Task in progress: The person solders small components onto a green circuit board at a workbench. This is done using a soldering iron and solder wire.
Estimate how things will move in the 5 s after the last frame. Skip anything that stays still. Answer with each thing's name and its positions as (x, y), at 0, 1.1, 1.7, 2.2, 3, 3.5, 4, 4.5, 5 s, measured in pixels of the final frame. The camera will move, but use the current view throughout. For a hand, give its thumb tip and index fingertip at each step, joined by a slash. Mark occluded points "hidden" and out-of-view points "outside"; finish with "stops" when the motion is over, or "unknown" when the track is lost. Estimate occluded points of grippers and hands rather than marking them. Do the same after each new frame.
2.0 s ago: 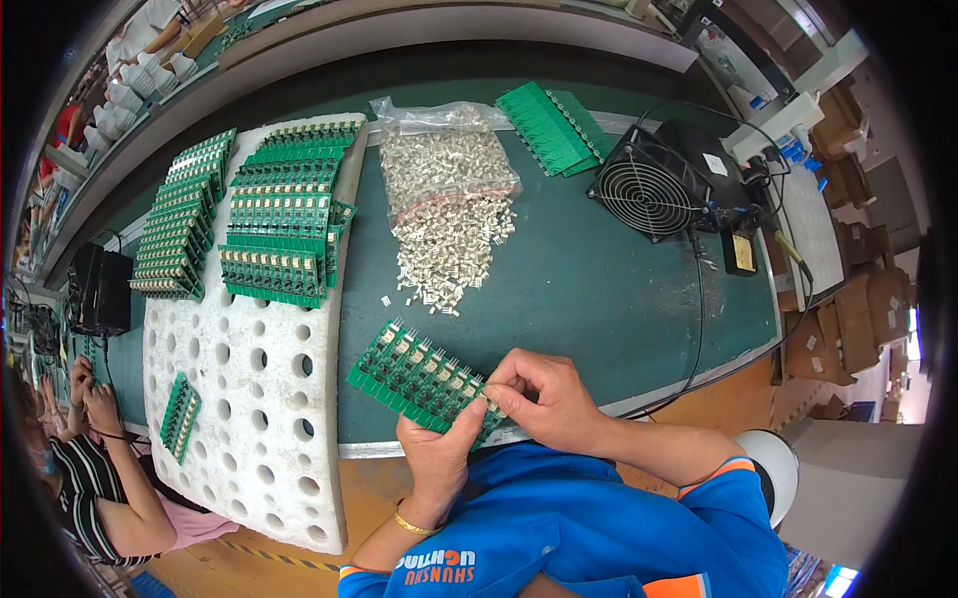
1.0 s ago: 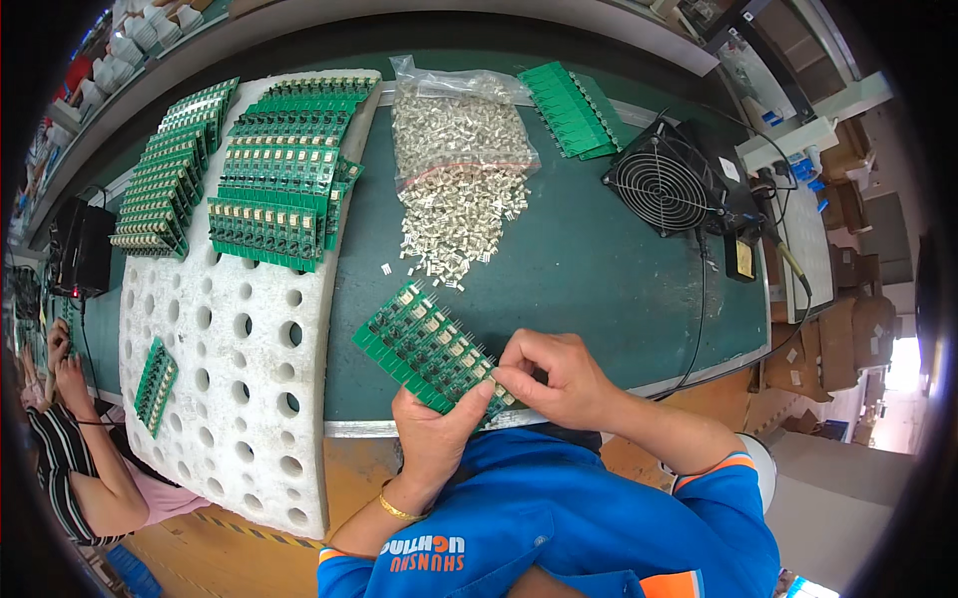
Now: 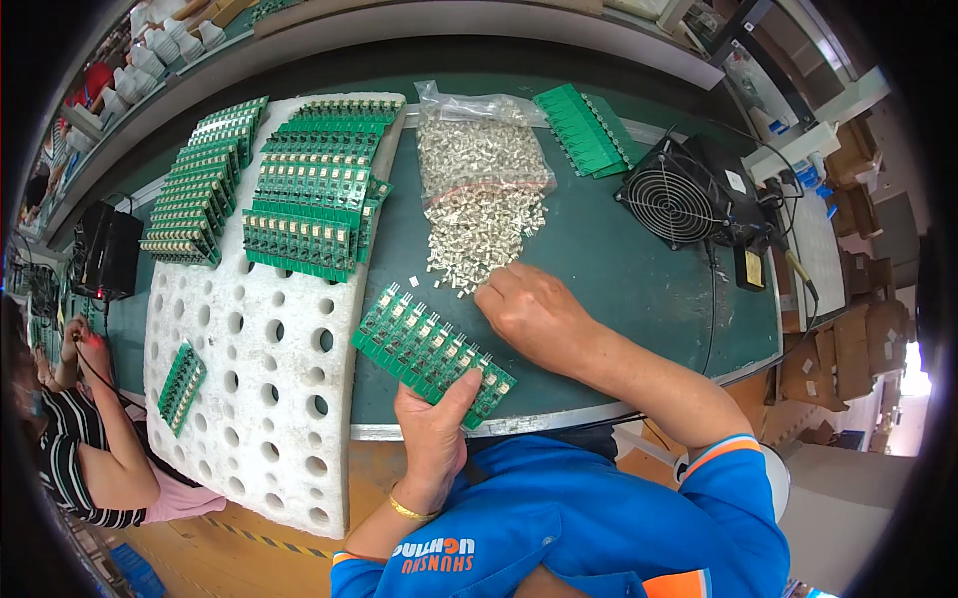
green circuit board panel: (431, 356) (441, 349) (440, 350) (445, 352) (443, 351) (460, 349) (455, 342) (437, 343) (418, 348)
small metal connector: hidden (543, 314) (524, 351) (513, 366) (512, 371) hidden hidden hidden hidden
left hand: (474, 373)/(450, 351) (488, 370)/(469, 346) (486, 369)/(466, 346) (492, 373)/(474, 353) (493, 371)/(481, 354) (504, 373)/(496, 359) (508, 379)/(500, 353) (504, 399)/(493, 373) (482, 392)/(464, 365)
right hand: (498, 310)/(497, 306) (552, 322)/(537, 314) (534, 347)/(526, 345) (521, 364)/(517, 358) (515, 369)/(522, 367) (527, 371)/(536, 374) (529, 364)/(539, 367) (512, 373)/(520, 374) (501, 361)/(514, 361)

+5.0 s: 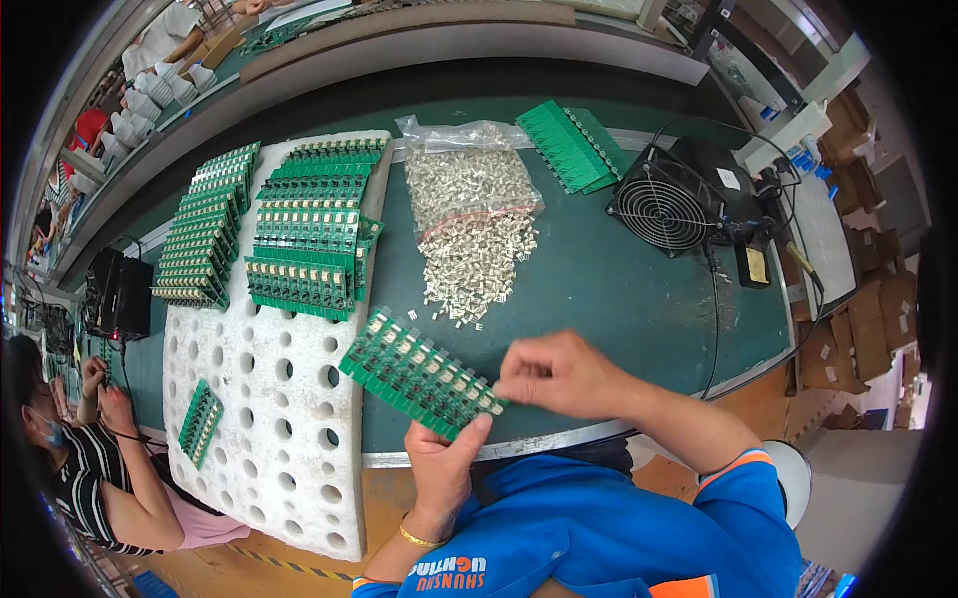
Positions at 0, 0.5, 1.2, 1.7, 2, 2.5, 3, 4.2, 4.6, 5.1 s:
green circuit board panel: (421, 377) (410, 369) (427, 358) (437, 356) (437, 356) (434, 357) (432, 361) (442, 363) stops
small metal connector: hidden hidden (517, 370) (519, 376) (518, 378) (515, 381) (513, 384) (521, 391) (524, 397) (523, 400)
left hand: (485, 416)/(467, 391) (471, 407)/(449, 382) (485, 394)/(465, 375) (495, 394)/(478, 374) (498, 394)/(480, 374) (501, 394)/(482, 376) (500, 394)/(486, 379) (507, 400)/(494, 384) stops
right hand: (501, 385)/(514, 384) (477, 330)/(491, 323) (526, 357)/(515, 363) (527, 364)/(519, 371) (523, 371)/(523, 375) (520, 373)/(523, 375) (517, 375)/(522, 375) (527, 383)/(534, 387) (537, 391)/(542, 395) (533, 397)/(540, 394)

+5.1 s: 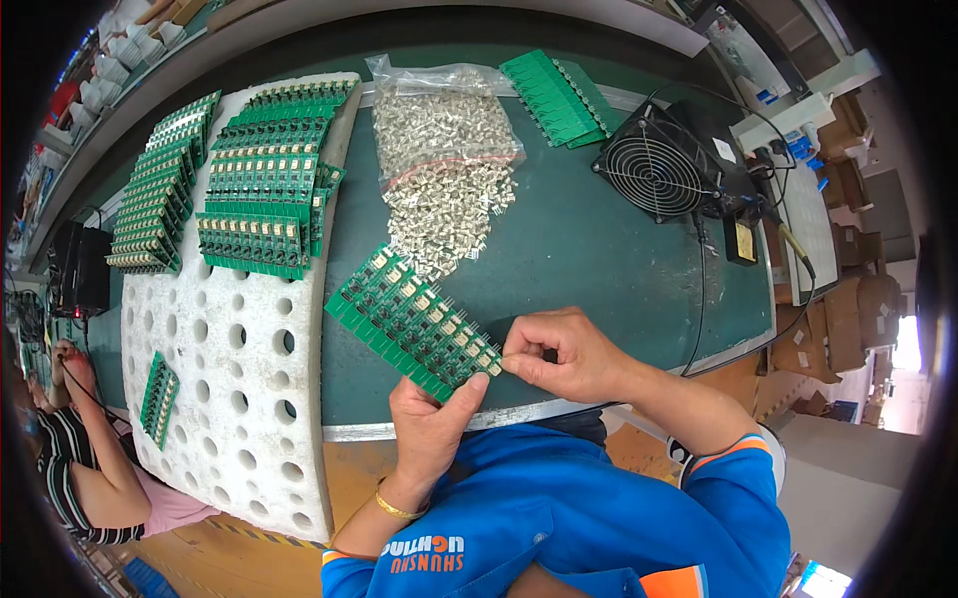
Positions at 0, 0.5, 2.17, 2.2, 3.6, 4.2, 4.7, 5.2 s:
green circuit board panel: (412, 324) (424, 324) (556, 322) (554, 317) (542, 313) (554, 306) stops
thin solder wire: hidden hidden (505, 412) (496, 415) (464, 398) (533, 395) (468, 308) (466, 293)
left hand: (481, 375)/(470, 357) (490, 377)/(481, 358) (484, 409)/(507, 400) (475, 412)/(502, 401) (458, 403)/(455, 401) (521, 399)/(516, 399) (452, 339)/(448, 344) (447, 319)/(443, 321)
right hand: (507, 366)/(514, 363) (511, 367)/(523, 363) (554, 250)/(544, 255) (548, 247)/(540, 253) (542, 245)/(543, 238) (545, 392)/(555, 384) (749, 271)/(745, 264) (769, 209)/(765, 206)

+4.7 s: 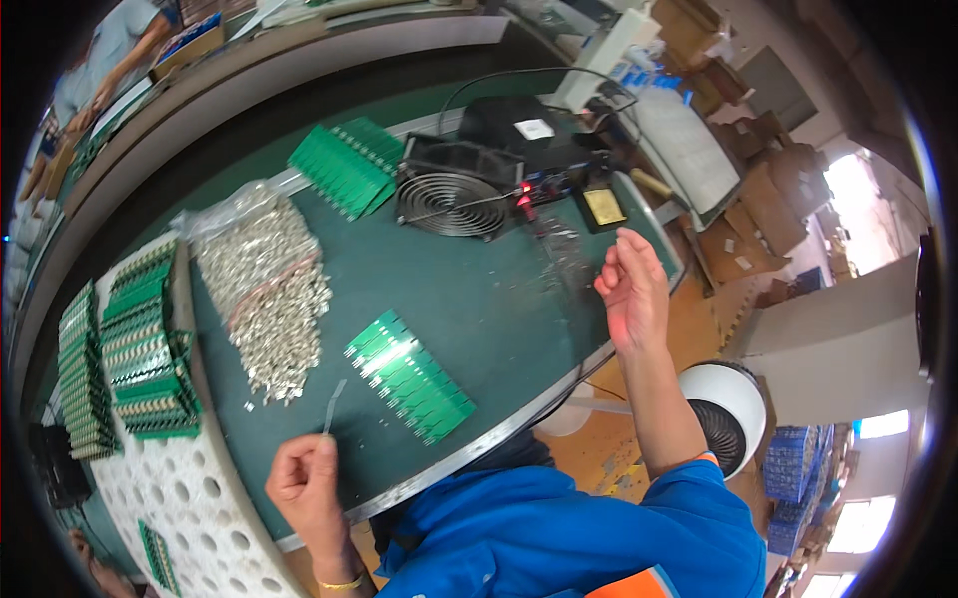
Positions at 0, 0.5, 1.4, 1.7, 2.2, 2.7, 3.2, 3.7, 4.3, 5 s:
soldering iron with gold handle: (635, 175) (639, 177) (528, 319) (473, 347) (443, 344) (441, 344) (440, 346) (444, 340) (445, 338) (443, 356)
thin solder wire: (332, 407) (328, 393) (347, 375) (345, 388) (341, 374) stops
left hand: (329, 439)/(328, 444) (320, 422)/(319, 425) (340, 400)/(339, 404) (344, 398)/(340, 395) (338, 388)/(334, 380) (341, 387)/(336, 379) stops
right hand: (616, 241)/(613, 234) (627, 159)/(623, 158) (562, 287)/(519, 305) (466, 345)/(457, 334) (433, 353)/(427, 335) (433, 357)/(426, 339) (432, 357)/(423, 339) (436, 351)/(428, 334) (436, 346)/(428, 332) (433, 362)/(427, 342)

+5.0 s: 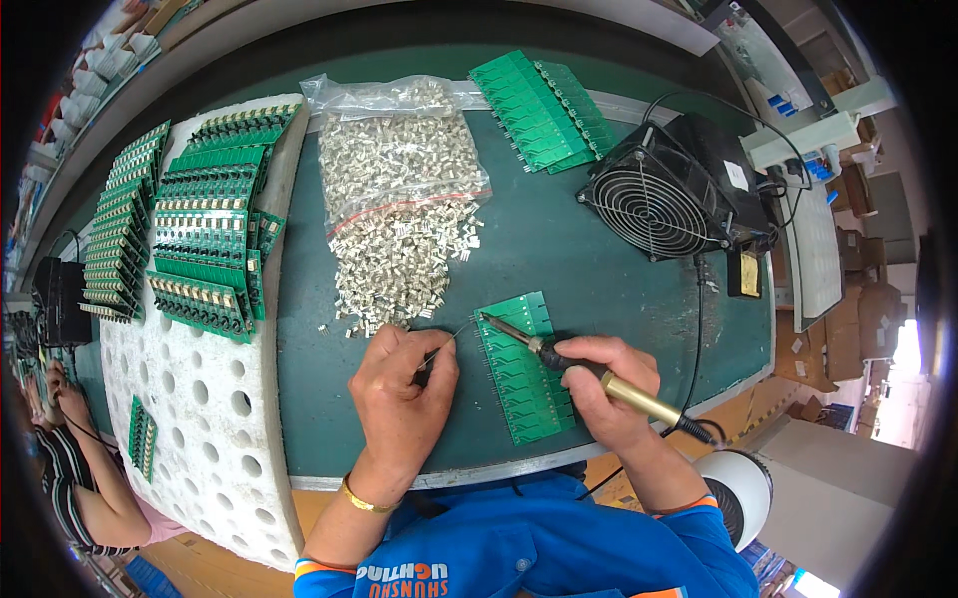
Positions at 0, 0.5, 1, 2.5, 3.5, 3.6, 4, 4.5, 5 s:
soldering iron with gold handle: (593, 377) (574, 405) (563, 416) (572, 420) (581, 412) (586, 409) (589, 406) (587, 406) (579, 417)
thin solder wire: (455, 335) (456, 335) (458, 334) (460, 338) (464, 348) stops
left hand: (446, 346)/(448, 340) (446, 347)/(447, 339) (448, 348)/(448, 338) (449, 353)/(450, 346) (454, 359)/(456, 354) (453, 356)/(456, 352) (457, 357)/(459, 356) stops
right hand: (560, 367)/(564, 344) (542, 398)/(554, 370) (536, 407)/(546, 381) (544, 415)/(558, 391) (551, 407)/(560, 382) (554, 405)/(565, 379) (554, 400)/(563, 372) (556, 402)/(564, 374) (548, 410)/(559, 385)

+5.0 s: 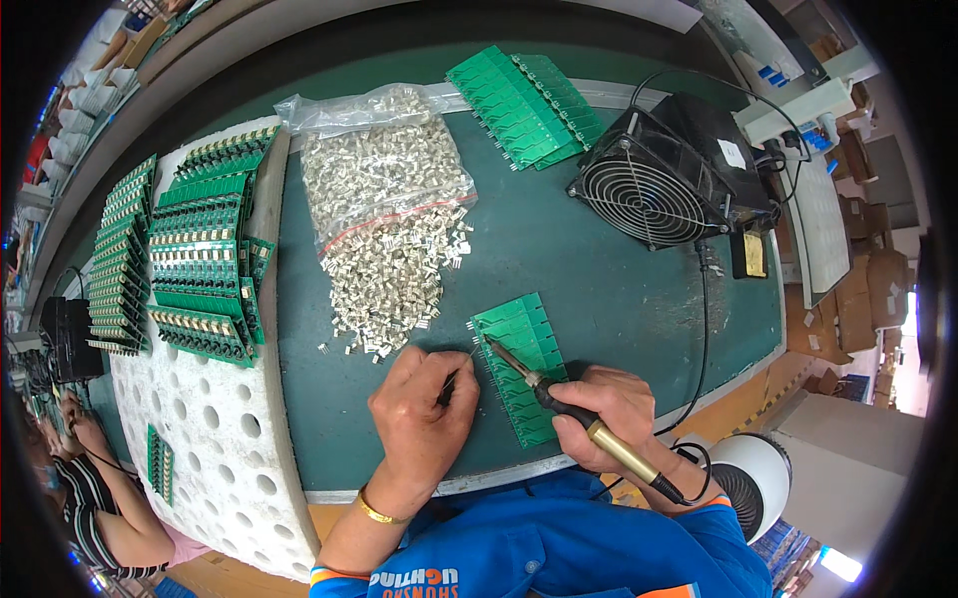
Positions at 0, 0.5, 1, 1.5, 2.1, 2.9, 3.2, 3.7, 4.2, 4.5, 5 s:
soldering iron with gold handle: (582, 419) (579, 427) (579, 428) (590, 433) (593, 423) (595, 417) (597, 420) (579, 441) (584, 434) stops
right hand: (552, 413)/(560, 387) (548, 422)/(558, 395) (549, 427)/(559, 396) (560, 428)/(571, 400) (562, 418)/(568, 394) (564, 412)/(569, 391) (563, 415)/(569, 392) (551, 434)/(560, 410) (557, 426)/(564, 404) stops

